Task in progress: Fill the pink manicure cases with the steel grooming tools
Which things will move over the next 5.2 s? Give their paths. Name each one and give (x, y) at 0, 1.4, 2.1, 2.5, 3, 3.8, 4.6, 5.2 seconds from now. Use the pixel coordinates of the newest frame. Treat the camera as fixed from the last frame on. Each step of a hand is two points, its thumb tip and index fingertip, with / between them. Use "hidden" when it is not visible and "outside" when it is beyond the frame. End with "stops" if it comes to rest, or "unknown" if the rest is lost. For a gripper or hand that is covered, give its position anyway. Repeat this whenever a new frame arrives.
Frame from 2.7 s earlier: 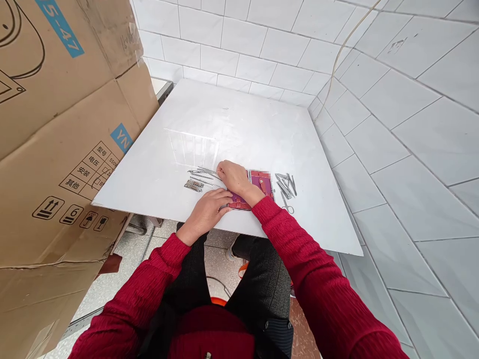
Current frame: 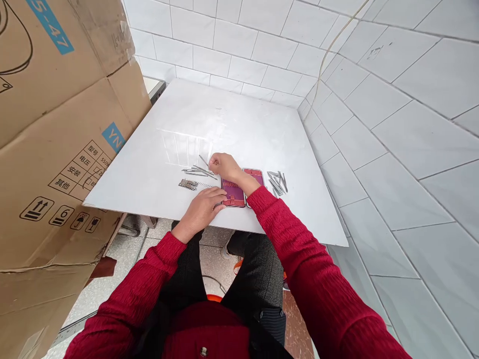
slim steel manicure tool: (204, 163) (227, 175) (226, 174) (226, 175) (225, 176) hidden hidden hidden
right hand: (212, 168)/(210, 170) (228, 168)/(225, 161) (233, 166)/(223, 165) (234, 169)/(223, 169) (232, 170)/(223, 170) (206, 181)/(204, 183) (212, 169)/(213, 176) (206, 172)/(205, 178)

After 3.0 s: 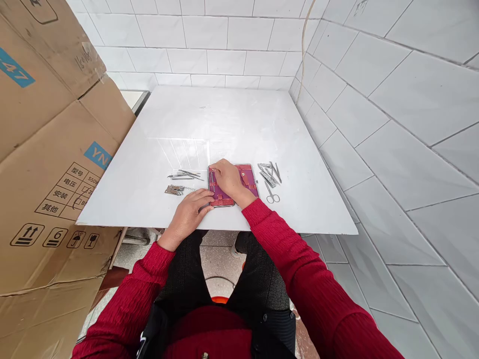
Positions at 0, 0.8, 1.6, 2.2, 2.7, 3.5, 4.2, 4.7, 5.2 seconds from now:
slim steel manicure tool: hidden hidden hidden hidden hidden (211, 162) (213, 173) stops
right hand: (217, 169)/(209, 171) (191, 185)/(191, 187) (196, 172)/(199, 179) (190, 176)/(192, 182) (188, 178)/(189, 178) (212, 168)/(209, 151) (215, 170)/(211, 163) (220, 167)/(211, 170) (219, 169)/(213, 175)

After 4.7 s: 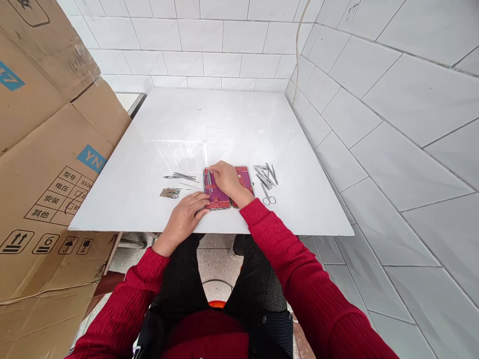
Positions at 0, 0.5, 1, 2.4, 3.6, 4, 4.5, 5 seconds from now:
right hand: (215, 170)/(207, 173) (215, 171)/(209, 177) (196, 182)/(195, 186) (211, 177)/(205, 161) (216, 169)/(208, 168) (218, 171)/(207, 174) (192, 186)/(193, 189) (188, 187)/(188, 189)

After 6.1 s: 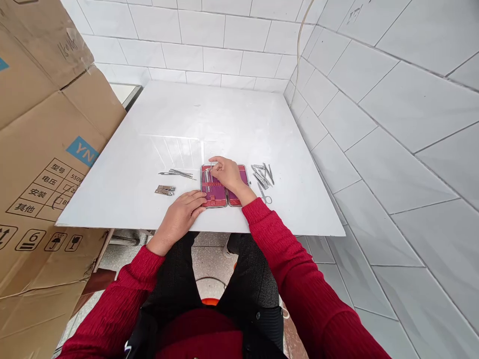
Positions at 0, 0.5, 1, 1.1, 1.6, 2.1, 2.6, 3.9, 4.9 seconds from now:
right hand: (215, 171)/(208, 162) (214, 167)/(207, 168) (215, 169)/(207, 172) (215, 169)/(207, 172) (216, 169)/(208, 172) (216, 168)/(209, 169) (210, 170)/(203, 171) (190, 172)/(190, 176) (197, 167)/(195, 173)

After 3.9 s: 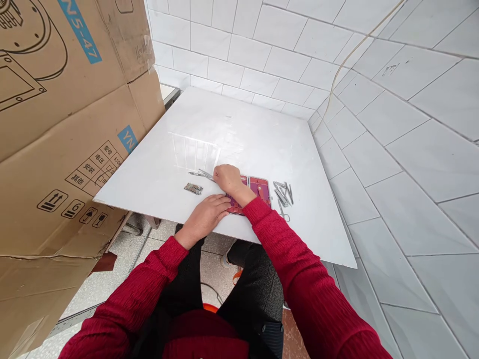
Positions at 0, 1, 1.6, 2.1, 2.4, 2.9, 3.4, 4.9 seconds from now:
flat steel manicure tool: (207, 175) hidden (237, 180) (234, 181) (234, 181) (234, 181) hidden hidden
right hand: (219, 174)/(216, 178) (226, 172)/(224, 176) (243, 179)/(241, 183) (234, 181)/(236, 179) (233, 182)/(236, 178) (238, 177)/(237, 179) (238, 178)/(236, 179) (236, 184)/(232, 183)

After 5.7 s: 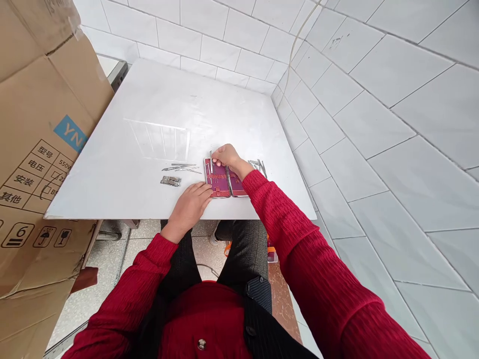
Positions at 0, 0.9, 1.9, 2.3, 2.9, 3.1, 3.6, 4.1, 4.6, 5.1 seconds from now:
right hand: (212, 158)/(213, 160) (213, 158)/(214, 160) (215, 165)/(218, 170) (216, 171)/(216, 174) (213, 166)/(213, 168) (215, 170)/(213, 171) (215, 161)/(215, 162) (217, 161)/(218, 164) (216, 169)/(218, 170) (215, 168)/(211, 167)

